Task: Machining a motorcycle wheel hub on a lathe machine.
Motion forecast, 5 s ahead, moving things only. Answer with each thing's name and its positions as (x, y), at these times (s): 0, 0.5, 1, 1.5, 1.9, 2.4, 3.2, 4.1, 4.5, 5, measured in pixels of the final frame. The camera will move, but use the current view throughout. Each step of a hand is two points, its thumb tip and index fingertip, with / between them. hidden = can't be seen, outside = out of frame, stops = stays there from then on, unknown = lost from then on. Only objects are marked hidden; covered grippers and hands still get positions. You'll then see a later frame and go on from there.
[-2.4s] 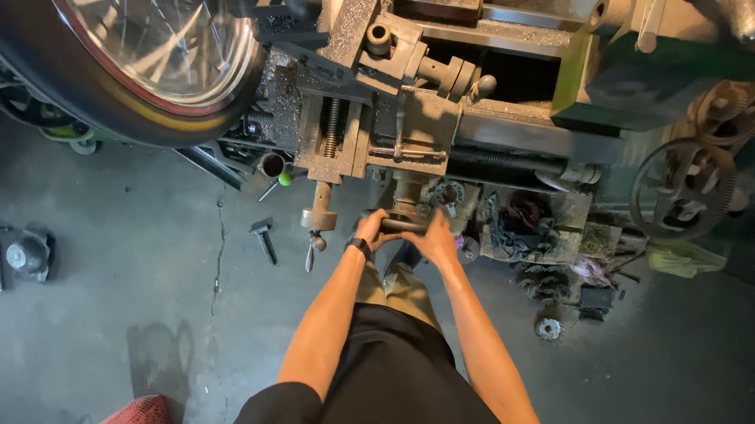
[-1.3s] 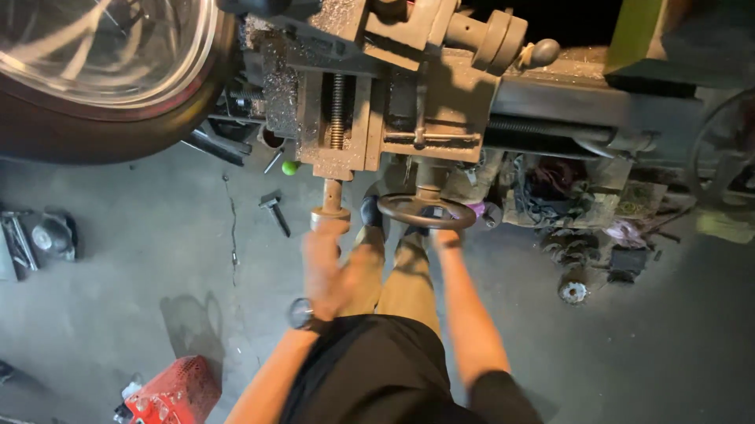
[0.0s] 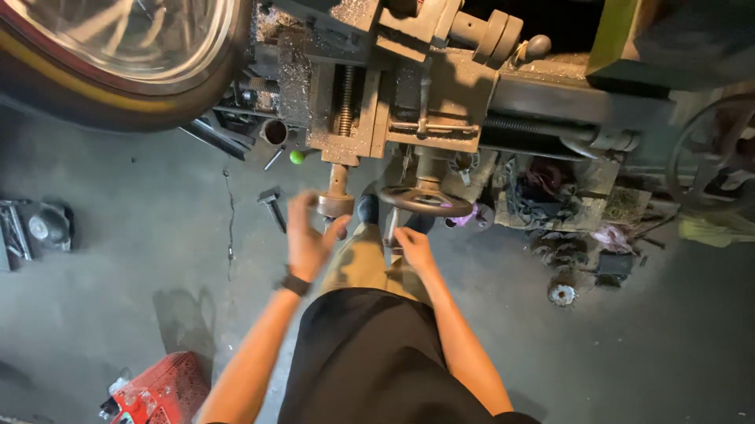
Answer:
round metal lathe carriage handwheel: (426, 201) (420, 196) (431, 204) (418, 198) (425, 195) (413, 199) (411, 206) (419, 205) stops
left hand: (348, 219)/(316, 196) (426, 193)/(423, 197) (405, 188)/(411, 191) (408, 188)/(397, 199) (388, 180)/(392, 187) (384, 184)/(391, 194) (397, 191)/(403, 196) (414, 194)/(411, 201) (407, 191)/(409, 202) (400, 190)/(403, 199)
right hand: (395, 228)/(388, 232) (429, 228)/(425, 226) (460, 211)/(460, 201) (410, 211)/(429, 201) (457, 208)/(456, 196) (425, 211)/(444, 206) (424, 216)/(439, 203) (414, 213)/(436, 205) (407, 212)/(431, 205) (399, 211)/(422, 199)

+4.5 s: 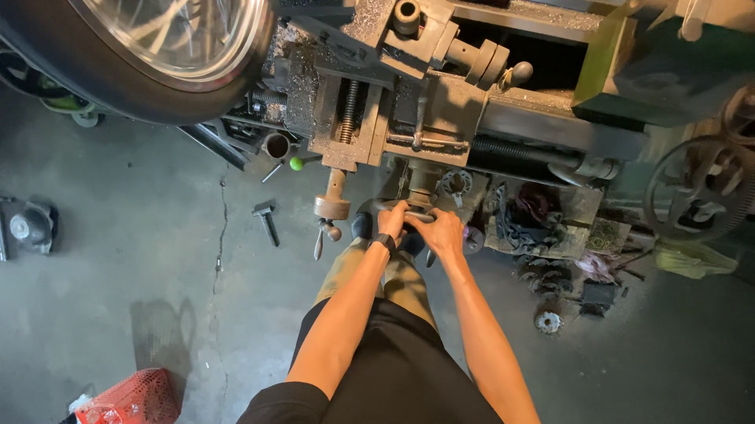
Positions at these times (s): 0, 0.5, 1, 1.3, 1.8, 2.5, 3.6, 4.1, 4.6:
round metal lathe carriage handwheel: (416, 214) (414, 213) (413, 214) (415, 216) (419, 217) (421, 218) (405, 208) (437, 206) (447, 209)
left hand: (406, 203)/(406, 214) (398, 202)/(401, 211) (394, 204)/(395, 209) (395, 206)/(397, 210) (414, 219)/(402, 203) (425, 227)/(414, 211) (439, 231)/(425, 215) (411, 235)/(412, 223) (427, 218)/(432, 204)
right hand: (405, 219)/(428, 216) (398, 218)/(419, 209) (391, 219)/(419, 216) (390, 220)/(418, 218) (445, 210)/(448, 209) (452, 216)/(455, 204) (431, 234)/(423, 227) (410, 227)/(435, 226) (420, 254)/(427, 245)

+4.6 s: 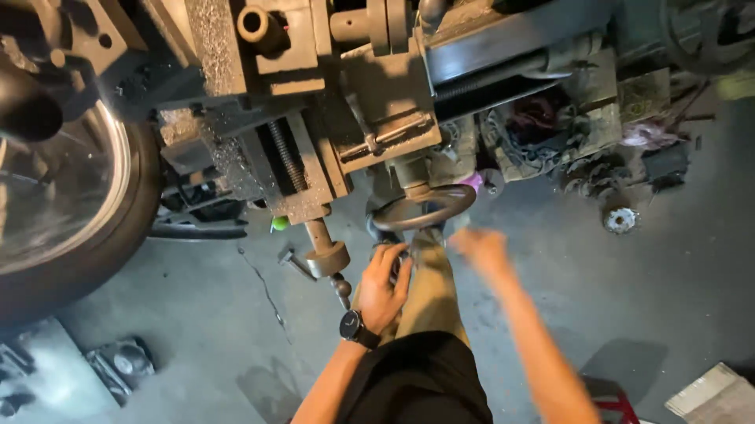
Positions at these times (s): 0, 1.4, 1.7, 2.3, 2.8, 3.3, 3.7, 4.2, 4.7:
two-legged steel inside calipers: hidden hidden hidden hidden outside outside outside (263, 392) (191, 365)
left hand: (408, 264)/(406, 247) (108, 265)/(124, 261) (99, 282)/(109, 259) (123, 290)/(154, 294) (327, 310)/(345, 306) (333, 318)/(346, 305) (334, 305)/(346, 292) (323, 360)/(326, 322) (254, 348)/(263, 330)
right hand: (430, 265)/(433, 250) (150, 374)/(151, 361) (145, 367)/(152, 351) (250, 309)/(261, 297) (490, 126)/(489, 114) outside (457, 14)/(439, 29) (372, 323)/(358, 312) (312, 310)/(303, 298)

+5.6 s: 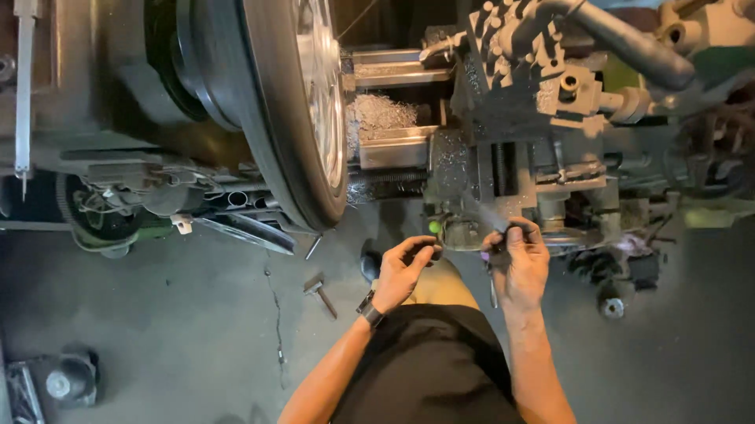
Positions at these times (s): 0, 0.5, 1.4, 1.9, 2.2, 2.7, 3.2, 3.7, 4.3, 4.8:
spoked motorcycle wheel with tire: (295, 82) (295, 82) (295, 82) (295, 82) (326, 52) (288, 91) (279, 103) (277, 109) (279, 116) (281, 119)
two-legged steel inside calipers: (493, 220) (474, 183) (452, 139) (448, 137) (451, 132) (435, 177) (413, 136) (394, 98) (384, 94) (379, 97)
left hand: (430, 249)/(434, 240) (410, 227)/(415, 222) (414, 150)/(411, 143) (436, 103)/(435, 67) (429, 86)/(429, 35) (352, 34)/(354, 4) (329, 66)/(321, 53) (329, 67)/(319, 63) (329, 72)/(319, 67) (328, 75)/(319, 71)
right hand: (516, 230)/(512, 222) (485, 187)/(474, 186) (455, 145)/(445, 147) (448, 142)/(438, 145) (450, 139)/(439, 146) (440, 180)/(429, 184) (424, 141)/(418, 143) (405, 104)/(400, 105) (393, 99)/(390, 101) (390, 100)/(386, 103)

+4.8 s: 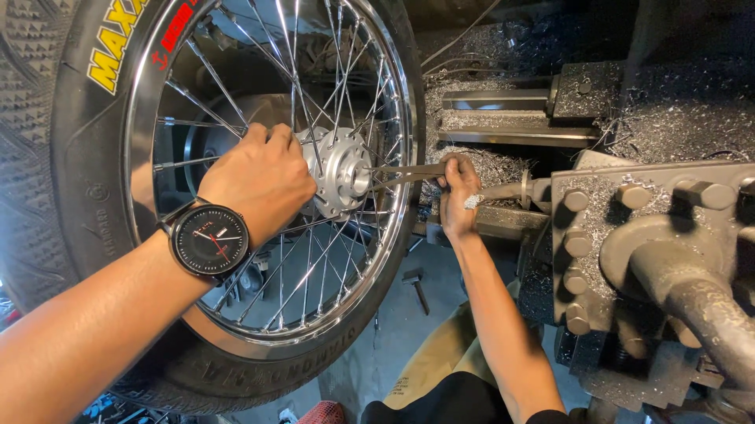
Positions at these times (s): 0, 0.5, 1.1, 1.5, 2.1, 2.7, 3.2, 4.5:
spoked motorcycle wheel with tire: (289, 174) (288, 173) (285, 173) (283, 170) (282, 168) (279, 172) (274, 177) (290, 329)
left hand: (281, 189)/(269, 182) (285, 188)/(271, 182) (281, 188)/(266, 183) (281, 186)/(266, 181) (280, 185)/(265, 180) (277, 191)/(261, 185) (270, 197)/(255, 191) outside

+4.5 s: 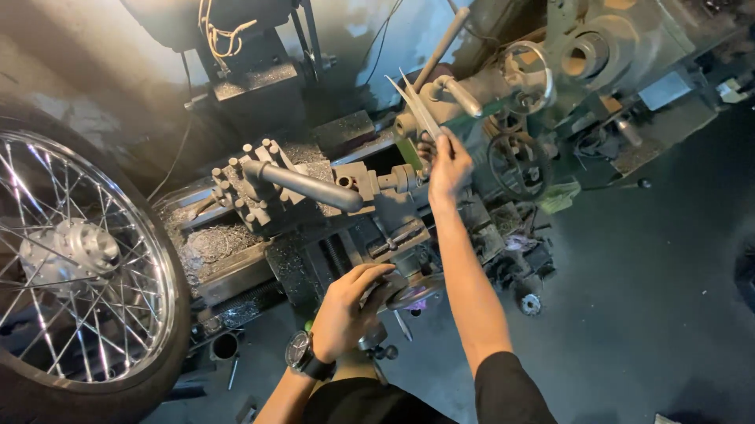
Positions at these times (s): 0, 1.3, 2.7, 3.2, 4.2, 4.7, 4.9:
spoked motorcycle wheel with tire: (65, 259) (65, 259) (65, 259) (65, 259) (65, 259) (65, 259) outside
left hand: (385, 292)/(391, 267) outside/(261, 413) outside outside outside outside outside
right hand: (442, 137)/(440, 126) (326, 369)/(328, 362) outside outside outside outside outside

